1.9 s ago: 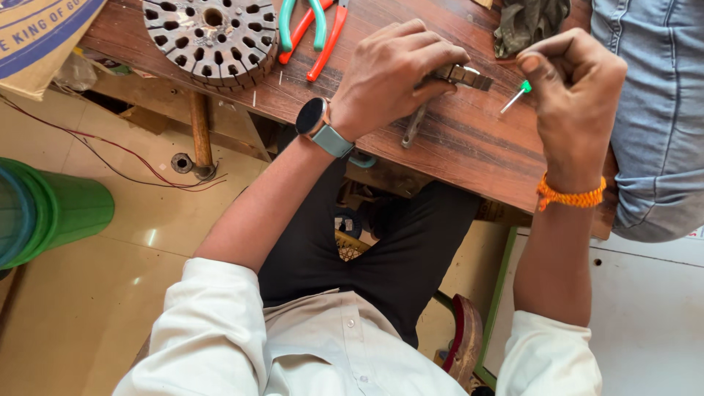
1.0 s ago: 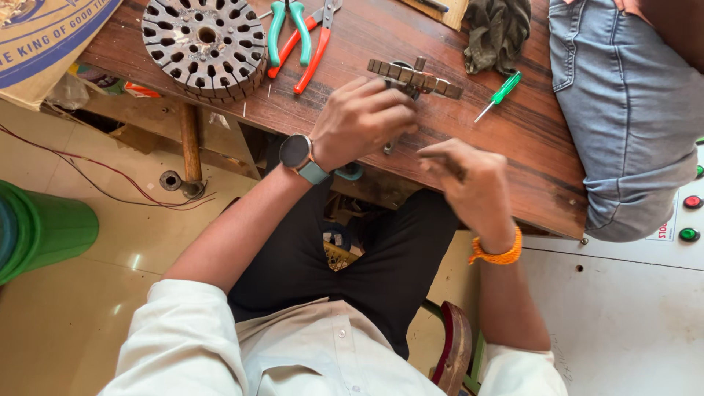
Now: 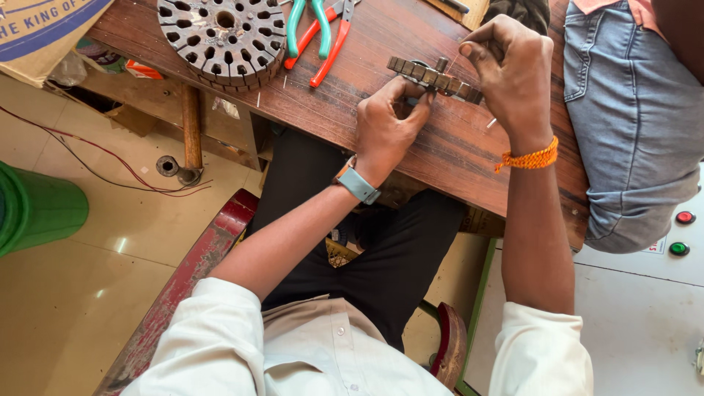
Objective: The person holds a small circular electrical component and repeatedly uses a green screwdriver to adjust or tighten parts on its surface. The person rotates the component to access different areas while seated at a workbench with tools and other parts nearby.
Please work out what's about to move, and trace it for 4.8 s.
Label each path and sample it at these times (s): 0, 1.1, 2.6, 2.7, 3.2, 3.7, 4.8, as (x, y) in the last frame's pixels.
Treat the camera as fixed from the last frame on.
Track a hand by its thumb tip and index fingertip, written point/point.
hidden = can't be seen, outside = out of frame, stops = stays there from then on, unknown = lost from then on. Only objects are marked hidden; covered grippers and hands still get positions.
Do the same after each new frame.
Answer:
small slotted metal stator disc: (435, 80) (440, 87) (450, 86) (449, 86) stops
green-handled screwdriver: (528, 100) (528, 100) (513, 117) (534, 126) (527, 129) (535, 114) (512, 112)
left hand: (431, 94)/(425, 93) (448, 97)/(458, 70) (426, 104)/(454, 74) (427, 110)/(454, 73) (433, 117)/(452, 71) (431, 115)/(448, 73) (435, 108)/(452, 70)
right hand: (469, 43)/(470, 43) (483, 111)/(483, 110) (491, 122)/(514, 93) (527, 140)/(535, 99) (490, 146)/(511, 123) (482, 122)/(508, 114) (460, 111)/(482, 109)

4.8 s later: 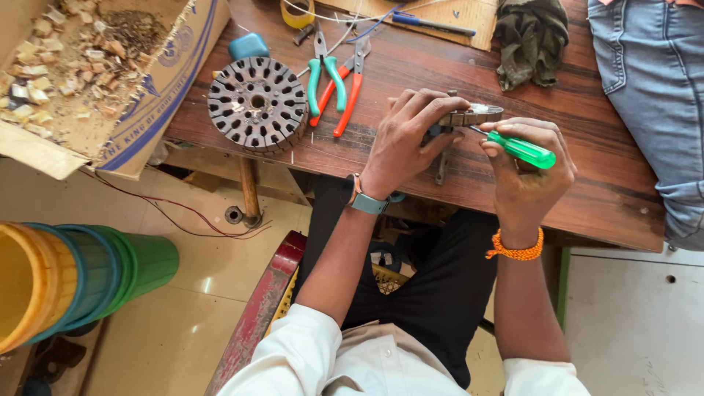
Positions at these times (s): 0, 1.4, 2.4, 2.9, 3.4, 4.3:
green-handled screwdriver: (509, 144) (527, 162) (539, 163) (526, 177) (505, 186) (502, 185)
left hand: (458, 134)/(465, 98) (460, 145)/(475, 110) (470, 149)/(476, 111) stops
right hand: (479, 136)/(502, 130) (504, 153)/(517, 147) (515, 160)/(529, 154) (505, 170)/(525, 162) (489, 179)/(511, 165) (482, 176)/(497, 165)

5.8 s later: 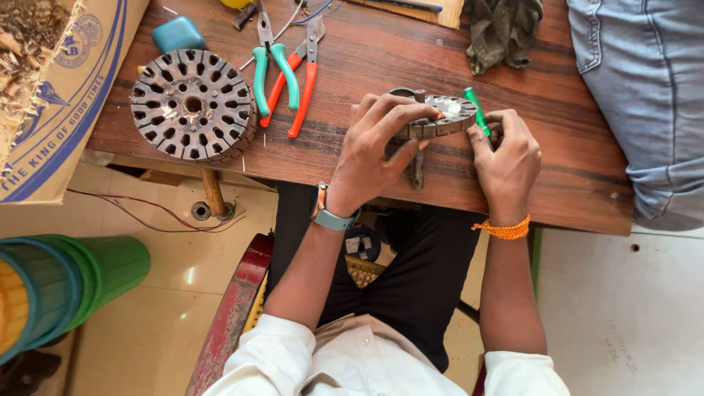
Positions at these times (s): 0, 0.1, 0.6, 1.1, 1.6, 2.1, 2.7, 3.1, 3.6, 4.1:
small slotted metal stator disc: (433, 117) (434, 118) (433, 119) (433, 118) (414, 120) (417, 120) (431, 115) stops
green-handled screwdriver: (481, 119) (482, 121) (482, 123) (483, 126) (481, 127) (480, 127) (506, 120) (522, 173) (499, 178) (484, 166)
left hand: (425, 141)/(434, 107) (428, 144)/(434, 101) (428, 143)/(435, 97) (419, 142)/(429, 111) (394, 145)/(411, 103) (406, 150)/(418, 103) (418, 134)/(436, 100) (431, 137)/(442, 95) (432, 136)/(442, 99) (434, 130)/(444, 98)
right hand: (473, 125)/(490, 122) (472, 126)/(488, 124) (474, 126)/(483, 127) (473, 132)/(482, 131) (473, 133)/(480, 131) (473, 133)/(479, 135) (496, 130)/(502, 125) (506, 172)/(523, 158) (472, 168)/(492, 167) (459, 159)/(467, 148)

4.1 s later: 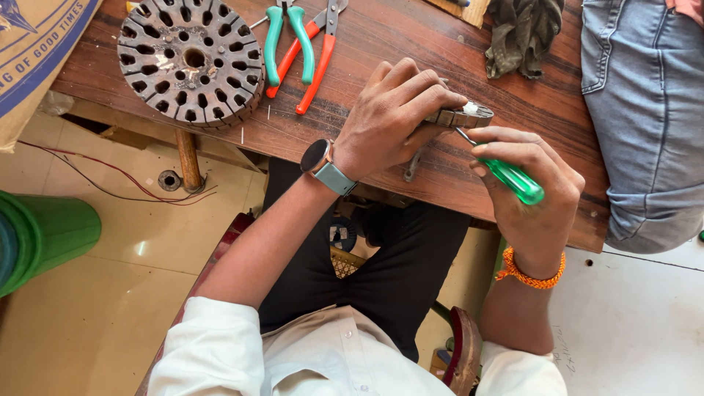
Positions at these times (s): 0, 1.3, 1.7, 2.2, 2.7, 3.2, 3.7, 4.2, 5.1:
small slotted metal stator disc: (447, 112) (448, 113) (447, 113) (450, 116) (442, 113) (438, 112) (432, 111) (427, 103) (437, 95)
green-handled screwdriver: (500, 169) (509, 159) (489, 168) (504, 172) (496, 137) (508, 123) stops
left hand: (444, 127)/(462, 95) (444, 129)/(461, 99) (449, 128)/(462, 98) (442, 130)/(455, 100) (433, 137)/(452, 106) (413, 120)/(443, 98) (400, 116)/(443, 91) (404, 148)/(436, 136) (434, 128)/(421, 129)
right hand: (470, 159)/(482, 149) (492, 152)/(497, 142) (471, 155)/(481, 144) (490, 167)/(499, 158) (501, 127)/(515, 126) (435, 143)/(435, 129) (433, 146)/(427, 149) (428, 151)/(428, 137) (496, 167)/(486, 168)

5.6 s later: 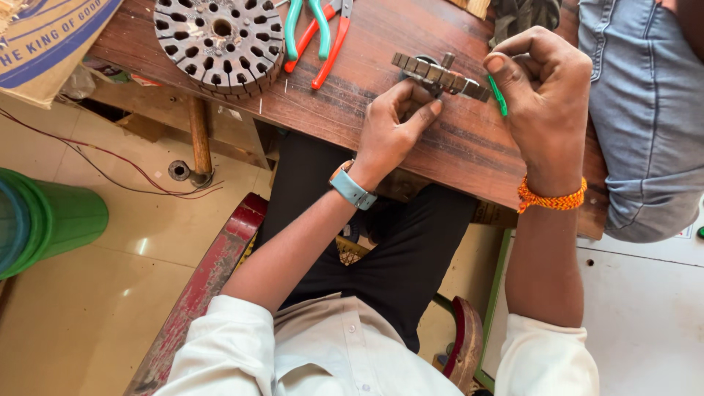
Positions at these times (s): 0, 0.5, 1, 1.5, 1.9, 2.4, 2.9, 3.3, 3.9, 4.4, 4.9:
left hand: (438, 105)/(433, 104) (440, 97)/(433, 99) (458, 100)/(468, 71) (451, 99)/(464, 69) (426, 139)/(447, 123) (438, 115)/(435, 109) (438, 96)/(427, 98) (451, 99)/(474, 63) (444, 100)/(462, 68) (431, 130)/(433, 120) (437, 104)/(431, 104)
right hand: (486, 55)/(492, 66) (467, 33)/(469, 33) (518, 53)/(511, 50) (495, 125)/(494, 124) (426, 151)/(426, 139) (482, 85)/(483, 85) (484, 39)/(479, 33) (513, 63)/(509, 60) (459, 127)/(462, 124) (449, 155)/(448, 149) (488, 54)/(486, 59)

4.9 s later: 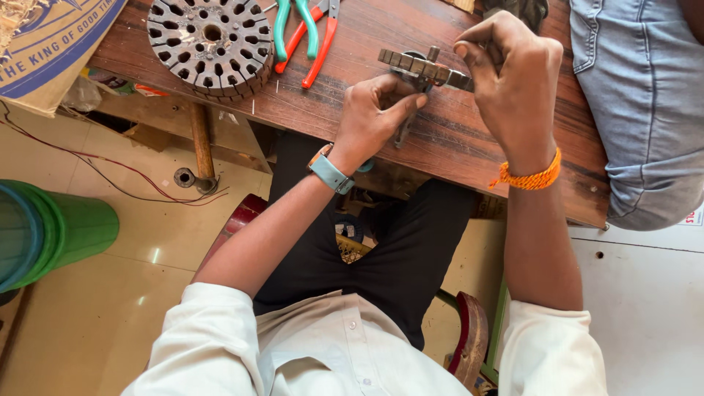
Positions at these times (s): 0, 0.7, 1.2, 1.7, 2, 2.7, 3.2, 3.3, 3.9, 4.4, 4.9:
small slotted metal stator disc: (427, 69) (434, 72) (433, 74) (436, 81) (428, 72) (428, 72) (426, 69) (427, 69) (434, 75) (435, 76) (426, 72)
left hand: (424, 96)/(419, 97) (433, 89)/(451, 51) (432, 87)/(444, 60) (426, 102)/(433, 76) (403, 100)/(437, 76) (416, 104)/(409, 107) (422, 82)/(416, 84) (423, 85)/(413, 87) (427, 92)/(442, 61) (418, 96)/(449, 65) (413, 122)/(432, 110)
right hand: (470, 43)/(468, 48) (510, 38)/(513, 37) (501, 83)/(504, 84) (452, 134)/(452, 134) (413, 140)/(414, 136) (448, 65)/(455, 67) (447, 29)/(449, 28) (460, 25)/(459, 20) (486, 89)/(488, 93) (429, 121)/(428, 116) (432, 145)/(437, 141)

